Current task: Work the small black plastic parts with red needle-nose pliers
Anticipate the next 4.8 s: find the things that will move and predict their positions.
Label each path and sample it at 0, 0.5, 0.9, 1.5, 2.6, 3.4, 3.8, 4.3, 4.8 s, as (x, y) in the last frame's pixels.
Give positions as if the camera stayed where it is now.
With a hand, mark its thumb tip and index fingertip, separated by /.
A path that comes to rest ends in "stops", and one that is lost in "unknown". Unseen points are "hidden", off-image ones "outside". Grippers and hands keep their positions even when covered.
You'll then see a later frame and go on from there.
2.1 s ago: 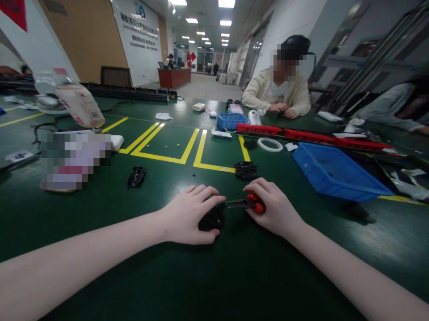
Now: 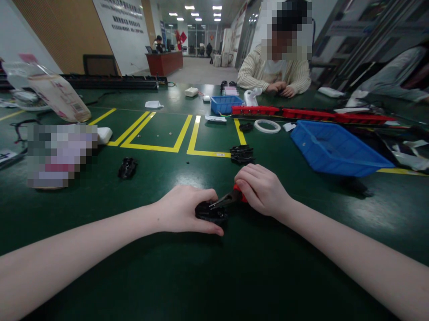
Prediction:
red needle-nose pliers: (236, 193) (237, 193) (239, 192) (237, 193) (239, 189) (241, 189) (240, 188) (248, 181) (261, 182)
left hand: (223, 234)/(211, 210) (222, 231)/(214, 211) (219, 227)/(218, 211) (221, 222)/(212, 212) (220, 219)/(214, 208) (219, 223)/(215, 209) (219, 220)/(218, 208) stops
right hand: (237, 180)/(237, 188) (238, 180)/(239, 188) (238, 179)/(241, 187) (236, 179)/(238, 185) (240, 173)/(241, 185) (241, 173)/(241, 184) (241, 173)/(241, 183) (246, 169)/(249, 178) (268, 197)/(268, 171)

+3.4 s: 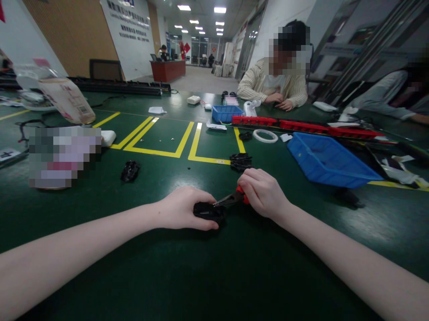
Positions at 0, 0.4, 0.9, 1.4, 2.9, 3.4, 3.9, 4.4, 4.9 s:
red needle-nose pliers: (239, 195) (239, 194) (247, 188) (259, 189) (265, 198) (269, 210) (264, 217) (261, 209) (257, 217)
left hand: (218, 228)/(214, 214) (218, 225)/(217, 213) (216, 225)/(221, 209) (217, 227)/(219, 211) (216, 233)/(218, 205) unknown
right hand: (240, 181)/(240, 191) (240, 180)/(239, 190) (244, 176)/(247, 185) (265, 204)/(265, 179) (276, 217)/(279, 188) (293, 224)/(286, 194) (279, 236)/(277, 197) (273, 228)/(270, 198) (270, 234)/(265, 203)

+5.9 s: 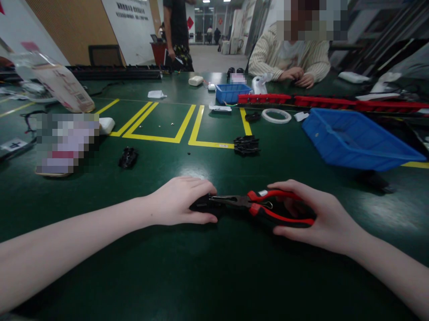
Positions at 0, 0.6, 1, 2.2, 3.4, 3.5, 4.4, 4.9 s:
right hand: (272, 225)/(268, 189) (274, 226)/(268, 187) (278, 226)/(275, 187) (276, 229)/(275, 194) (277, 228)/(273, 193) (276, 228)/(273, 193) (277, 228)/(275, 191) (276, 227)/(273, 189)

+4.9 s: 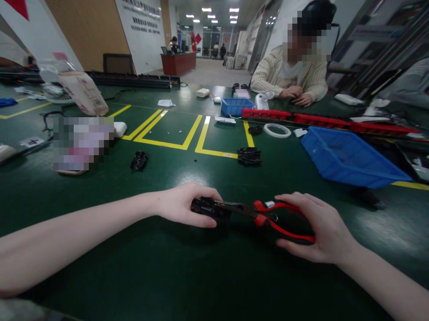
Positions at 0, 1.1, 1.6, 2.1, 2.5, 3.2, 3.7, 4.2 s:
left hand: (215, 227)/(222, 212) (218, 219)/(224, 207) (217, 220)/(223, 206) (217, 218)/(223, 205) (215, 220)/(224, 206) (215, 220)/(225, 205) (215, 220)/(226, 204) (215, 226)/(223, 205)

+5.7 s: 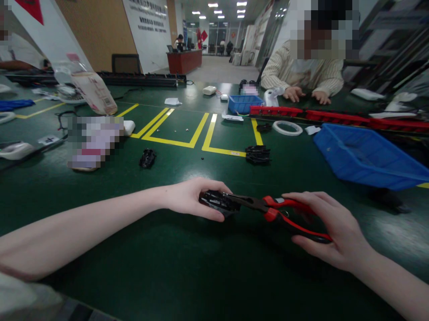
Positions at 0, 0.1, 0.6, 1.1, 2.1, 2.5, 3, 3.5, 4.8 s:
small black plastic part: (219, 202) (219, 202) (219, 202) (218, 201) (218, 198) (219, 195) (220, 193) (219, 199) (220, 205)
left hand: (224, 221)/(234, 204) (224, 221)/(234, 203) (224, 221)/(234, 205) (224, 219)/(234, 204) (224, 210)/(238, 195) (224, 206)/(239, 190) (224, 206)/(240, 174) (226, 216)/(237, 192) (228, 200)/(234, 204)

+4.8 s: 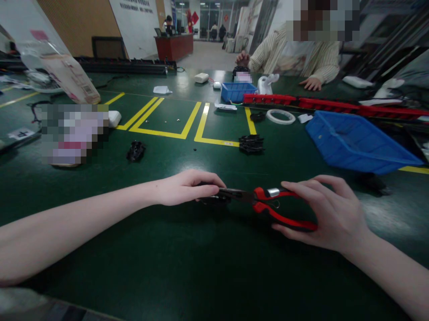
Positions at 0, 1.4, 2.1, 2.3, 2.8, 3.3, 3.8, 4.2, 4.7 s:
red needle-nose pliers: (264, 201) (269, 183) (269, 193) (267, 193) (267, 188) (268, 195) (264, 195) stops
small black plastic part: (213, 195) (210, 199) (220, 202) (222, 202) (219, 203) (216, 192) stops
left hand: (220, 190)/(228, 194) (216, 180)/(219, 182) (220, 212)/(229, 190) (220, 212)/(227, 192) (221, 209)/(224, 196) (220, 199)/(222, 185) stops
right hand: (274, 216)/(283, 179) (277, 202)/(281, 169) (285, 203)/(280, 188) (274, 207)/(277, 174) (276, 200)/(284, 175) (276, 206)/(281, 177) (270, 208)/(276, 179) (269, 207)/(274, 180) (268, 207)/(273, 182)

